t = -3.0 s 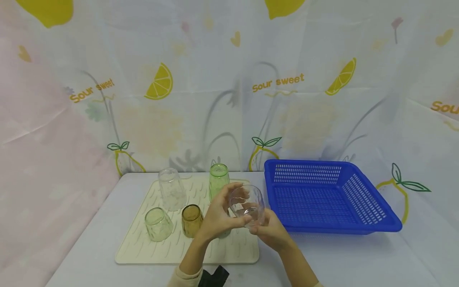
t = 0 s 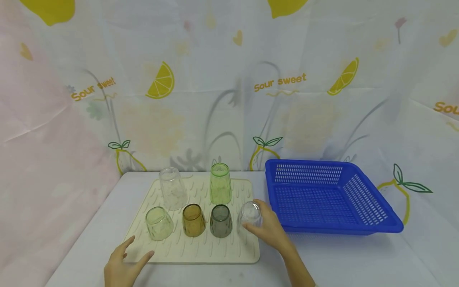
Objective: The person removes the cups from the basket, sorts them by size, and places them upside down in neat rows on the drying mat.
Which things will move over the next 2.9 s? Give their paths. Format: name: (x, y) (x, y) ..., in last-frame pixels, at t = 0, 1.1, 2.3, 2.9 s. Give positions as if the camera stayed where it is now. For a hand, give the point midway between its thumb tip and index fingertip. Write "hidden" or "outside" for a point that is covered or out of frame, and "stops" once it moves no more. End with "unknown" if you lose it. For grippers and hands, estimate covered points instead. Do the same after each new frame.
left hand: (137, 246) (132, 254) stops
right hand: (245, 214) (239, 217) (241, 225) (243, 227)

